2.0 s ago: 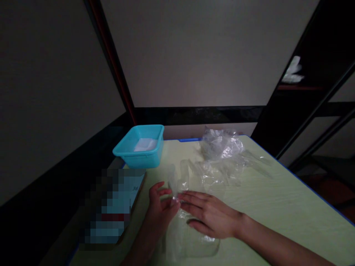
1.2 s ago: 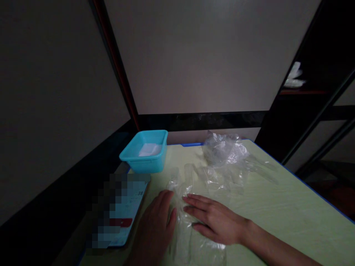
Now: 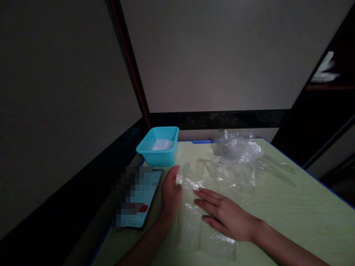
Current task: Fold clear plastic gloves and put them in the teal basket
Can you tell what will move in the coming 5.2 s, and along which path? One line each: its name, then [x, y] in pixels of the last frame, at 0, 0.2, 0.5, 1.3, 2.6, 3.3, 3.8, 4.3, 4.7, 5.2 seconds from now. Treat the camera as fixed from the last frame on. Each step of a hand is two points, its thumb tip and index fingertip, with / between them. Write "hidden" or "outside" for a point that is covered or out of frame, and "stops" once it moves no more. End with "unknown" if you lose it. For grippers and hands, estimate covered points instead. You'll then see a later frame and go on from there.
clear plastic glove: [202, 216] [202, 216] [202, 216] [206, 218] [213, 229] [215, 225] [212, 226] [213, 225] stops
left hand: [179, 187]/[179, 169] [180, 185]/[181, 169] [181, 183]/[179, 168] [196, 198]/[203, 194] outside/[221, 222] outside/[222, 223] [214, 202]/[207, 181] [202, 210]/[199, 186] [206, 209]/[206, 184] [223, 210]/[216, 185]
right hand: [206, 223]/[195, 205] [206, 223]/[194, 204] [206, 223]/[194, 204] [222, 185]/[217, 184] [197, 207]/[184, 195] [214, 183]/[205, 175] [213, 191]/[203, 178] [215, 193]/[207, 176] [220, 196]/[213, 178] [221, 196]/[215, 177]

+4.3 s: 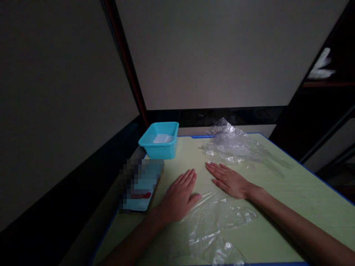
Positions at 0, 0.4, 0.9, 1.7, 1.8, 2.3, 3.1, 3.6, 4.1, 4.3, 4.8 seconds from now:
left hand: [200, 196]/[198, 176] [204, 196]/[204, 173] [219, 196]/[213, 175] [209, 197]/[205, 175] [209, 198]/[203, 174] [218, 192]/[215, 172] [211, 199]/[206, 176] [210, 198]/[207, 174] [218, 200]/[215, 180] stops
right hand: [213, 182]/[205, 167] [217, 185]/[211, 169] [219, 185]/[213, 168] unknown

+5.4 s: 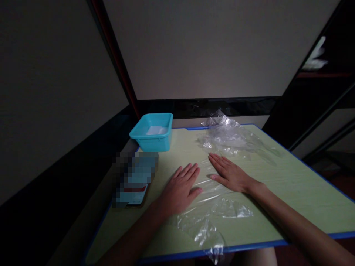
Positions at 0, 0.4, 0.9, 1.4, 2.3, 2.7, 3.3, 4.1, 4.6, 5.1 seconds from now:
clear plastic glove: [204, 199] [204, 199] [203, 198] [204, 196] [202, 198] [202, 194] [207, 190] [205, 191] [202, 191] [202, 190]

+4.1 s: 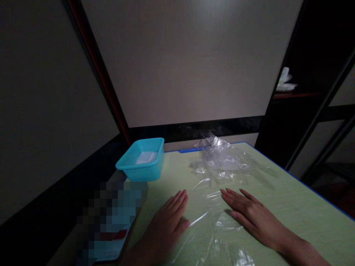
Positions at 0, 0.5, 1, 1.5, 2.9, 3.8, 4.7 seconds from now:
left hand: [186, 221]/[189, 197] [176, 221]/[177, 196] [176, 220]/[175, 194] [227, 239]/[225, 203] [176, 223]/[173, 199] [177, 223]/[173, 199] [174, 221]/[172, 197]
right hand: [231, 215]/[220, 196] [240, 219]/[228, 196] [246, 235]/[232, 210] [247, 231]/[231, 210] [237, 236]/[239, 241] [244, 230]/[241, 226] outside/[239, 251]

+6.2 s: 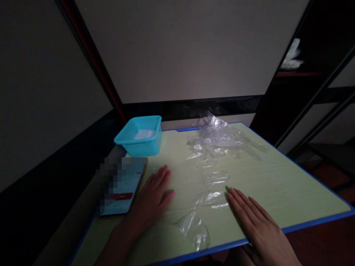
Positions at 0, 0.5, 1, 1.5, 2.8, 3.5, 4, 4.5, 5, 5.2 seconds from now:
clear plastic glove: [191, 195] [190, 195] [190, 196] [190, 195] [193, 203] [195, 200] stops
left hand: [172, 193]/[171, 173] [178, 208]/[178, 186] [198, 214]/[198, 188] [185, 210]/[184, 187] [174, 211]/[182, 189] [203, 179]/[198, 164] [196, 182]/[193, 166] [178, 190]/[173, 173] stops
right hand: [248, 232]/[229, 198] [218, 256]/[200, 237] [219, 257]/[205, 234] [224, 250]/[204, 229] [220, 210]/[205, 193] [202, 172]/[194, 158] unknown

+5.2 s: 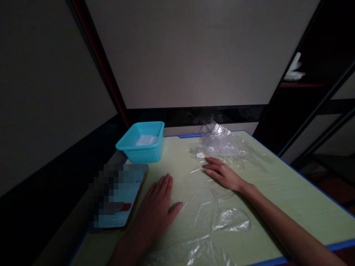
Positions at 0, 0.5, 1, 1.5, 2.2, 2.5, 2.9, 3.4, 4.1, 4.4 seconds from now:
left hand: [180, 204]/[174, 180] [179, 205]/[177, 182] [169, 193]/[171, 184] [182, 185]/[186, 172] [185, 184]/[193, 173] [186, 184]/[195, 166] [187, 184]/[198, 175] [185, 186]/[196, 176] [185, 186]/[194, 178] [195, 192]/[203, 181]
right hand: [207, 172]/[202, 168] [207, 172]/[202, 166] [206, 175]/[201, 167] [210, 168]/[204, 161] [212, 168]/[206, 166] [213, 168]/[207, 166] [218, 160]/[215, 158] [205, 174]/[204, 177] [207, 188]/[208, 189] [210, 188]/[211, 190]

